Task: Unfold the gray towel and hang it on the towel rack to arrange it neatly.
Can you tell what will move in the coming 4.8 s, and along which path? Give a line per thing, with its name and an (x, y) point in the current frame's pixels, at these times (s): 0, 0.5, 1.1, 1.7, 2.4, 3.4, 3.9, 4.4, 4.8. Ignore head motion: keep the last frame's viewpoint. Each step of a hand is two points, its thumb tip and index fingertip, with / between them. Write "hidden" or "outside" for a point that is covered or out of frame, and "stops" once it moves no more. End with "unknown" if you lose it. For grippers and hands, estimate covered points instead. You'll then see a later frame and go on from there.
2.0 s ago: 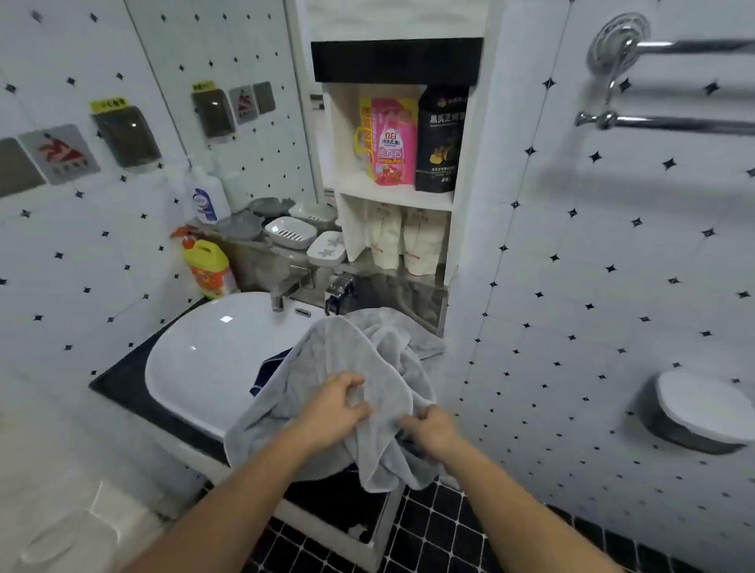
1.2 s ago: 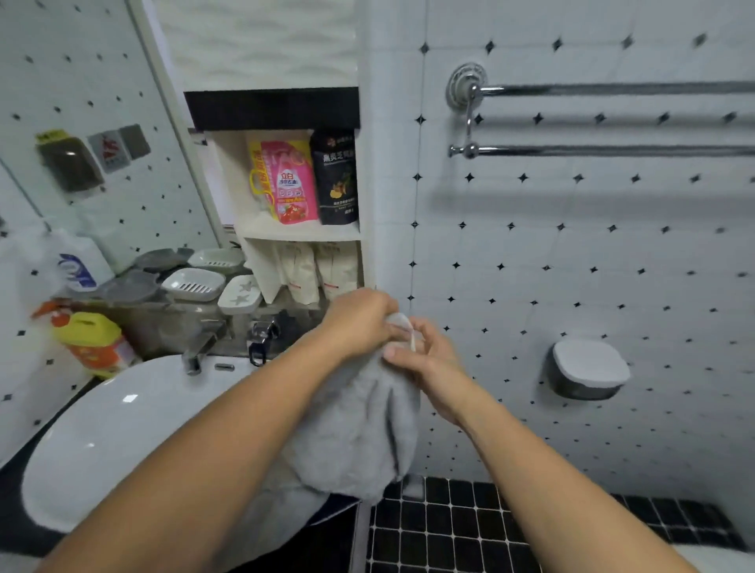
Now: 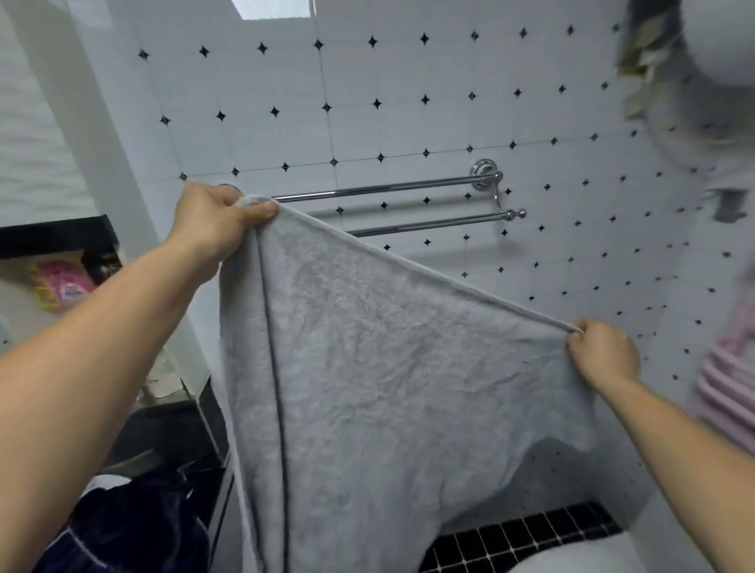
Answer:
gray towel: (377, 396) (389, 433) (353, 449) (318, 449) (345, 456) (275, 429) (285, 436) (306, 428) (312, 428)
left hand: (281, 199)/(254, 221) (292, 252)/(284, 260) (337, 321)/(344, 333) (314, 328)/(315, 337) (330, 360)/(338, 346) (215, 275)/(219, 270) (180, 317)/(191, 320) (211, 316)/(222, 316) (225, 325)/(232, 315)
right hand: (583, 339)/(582, 347) (494, 327)/(492, 316) (322, 337)/(335, 308) (324, 317)/(339, 321) (332, 313)/(341, 326) (364, 454)/(379, 441) (404, 332)/(402, 334) (413, 347)/(427, 337) (414, 367)/(426, 356)

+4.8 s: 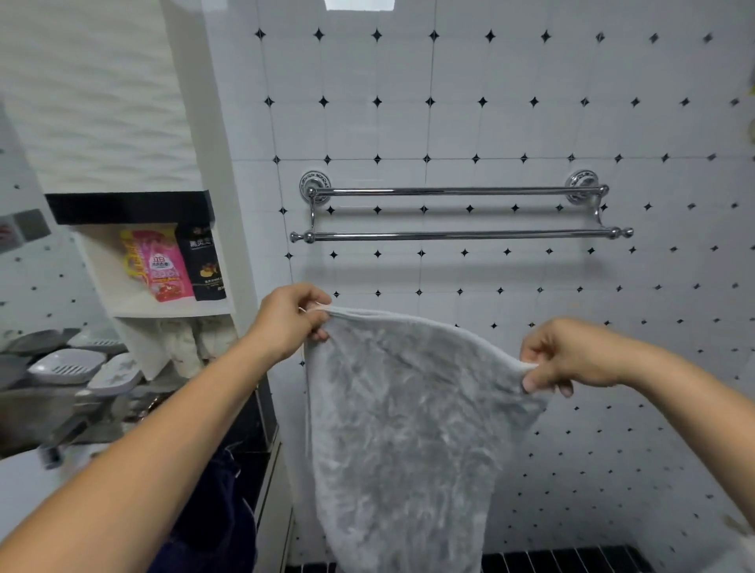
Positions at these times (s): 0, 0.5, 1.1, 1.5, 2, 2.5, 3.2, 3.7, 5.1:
gray towel: (407, 437) (431, 468) (421, 513) (413, 474) (421, 457) (416, 415) (427, 367) (422, 284) (432, 249)
left hand: (318, 316)/(327, 306) (324, 379)/(326, 375) (314, 406)/(316, 409) (309, 345)/(309, 347) (316, 340)/(315, 345) (321, 296)/(323, 300) (340, 284)/(340, 280) (352, 220)/(351, 213) (359, 186)/(347, 199)
right hand: (523, 388)/(537, 377) (538, 363)/(554, 363) (560, 423)/(565, 413) (536, 364)/(542, 358) (546, 368)/(552, 361) (550, 341)/(542, 318) (523, 296)/(520, 297) (507, 218)/(515, 218) (521, 183)/(509, 213)

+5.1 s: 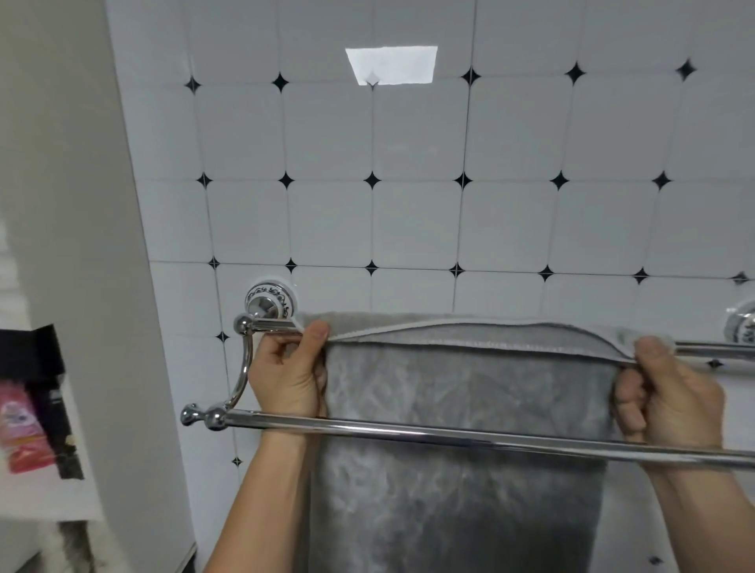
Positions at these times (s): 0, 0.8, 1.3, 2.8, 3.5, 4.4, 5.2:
gray towel: (460, 461) (454, 461) (438, 470) (434, 482) (434, 545) (478, 505) (492, 501)
left hand: (326, 320)/(307, 338) (318, 334)/(322, 360) (329, 465)/(326, 500) (296, 502)/(298, 490) (221, 359)/(230, 369) (320, 365)/(325, 350) (341, 356)/(358, 348)
right hand: (653, 335)/(622, 383) (626, 385)/(622, 414) (608, 496)/(614, 546) (595, 501)/(591, 504) (686, 340)/(692, 378) (613, 336)/(610, 340) (638, 323)/(635, 332)

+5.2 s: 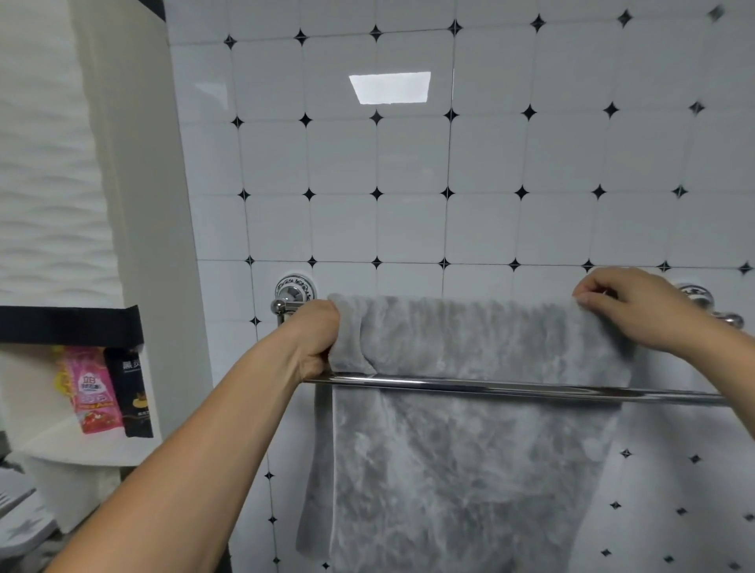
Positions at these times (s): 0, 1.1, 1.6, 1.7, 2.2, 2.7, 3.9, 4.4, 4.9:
gray towel: (470, 431) (453, 435) (451, 448) (449, 445) (467, 444) (458, 430) (458, 439) (478, 445) (464, 440)
left hand: (355, 328)/(367, 322) (327, 299)/(318, 297) (334, 304)/(318, 309) (331, 301)/(311, 307) (349, 329)/(320, 331) (332, 270)/(319, 282) (354, 312)/(326, 325) (360, 334)/(345, 346) (352, 297)/(342, 306)
right hand: (579, 299)/(576, 306) (618, 308)/(607, 300) (605, 321)/(613, 310) (605, 318)/(614, 315) (609, 333)/(640, 349) (611, 343)/(624, 349) (612, 320)/(606, 300) (630, 310)/(628, 305) (442, 297)/(436, 291)

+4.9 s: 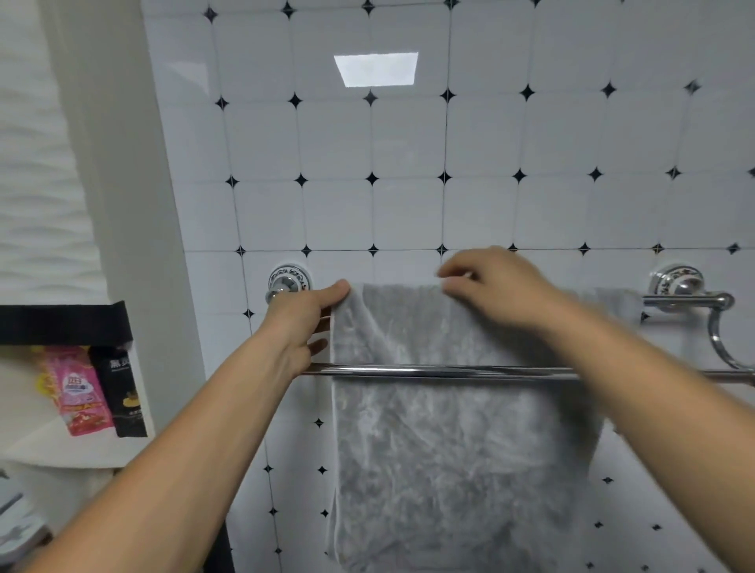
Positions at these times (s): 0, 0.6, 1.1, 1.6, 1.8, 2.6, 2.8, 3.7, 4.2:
gray towel: (470, 425) (457, 420) (454, 418) (459, 420) (456, 420) (476, 420) (470, 422) (477, 423) (466, 429)
left hand: (351, 286)/(341, 296) (348, 273)/(340, 288) (352, 287)/(332, 273) (358, 318)/(354, 287) (356, 299)/(355, 291) (358, 314)/(374, 291) (363, 298)/(367, 275) (371, 426)/(363, 414) (346, 397)/(344, 399)
right hand: (443, 284)/(437, 278) (362, 275)/(361, 281) (608, 304)/(603, 294) (672, 259)/(673, 275) (745, 295)/outside (608, 396)/(596, 392) (658, 386)/(655, 407) (592, 415)/(596, 411) (579, 461)/(633, 483)

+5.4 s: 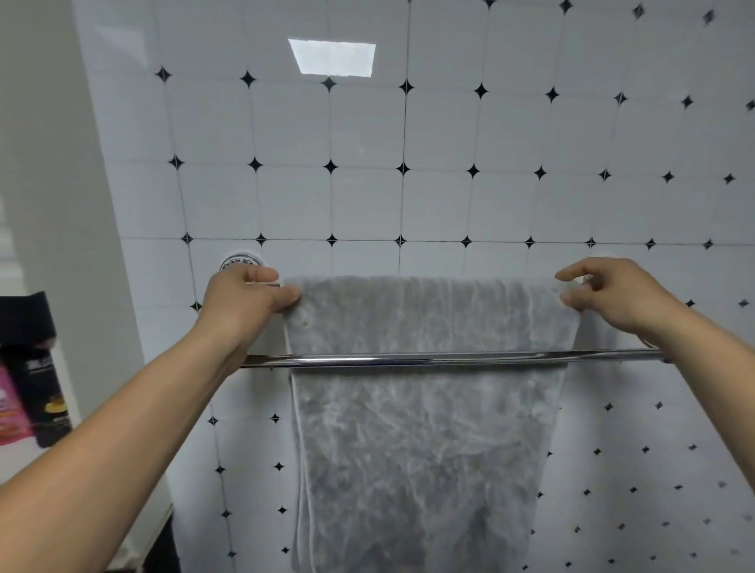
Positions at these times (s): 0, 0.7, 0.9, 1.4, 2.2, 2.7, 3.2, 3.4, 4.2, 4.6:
gray towel: (427, 419) (432, 411) (429, 404) (420, 399) (413, 406) (420, 409) stops
left hand: (299, 293)/(282, 284) (296, 292)/(307, 281) (283, 300)/(321, 285) (282, 285)/(292, 274) (293, 283)/(283, 282) (300, 285)/(297, 281) (309, 308)/(297, 302) (306, 317)/(292, 307) (323, 294)/(323, 268) (313, 281)/(320, 273)
right hand: (560, 298)/(556, 282) (503, 277)/(499, 269) (384, 273)/(379, 265) (329, 256)/(319, 247) (580, 269)/(565, 268) (567, 313)/(599, 303) (563, 336)/(580, 314) (563, 338)/(581, 319) (541, 281)/(531, 278) (549, 294)/(538, 277)

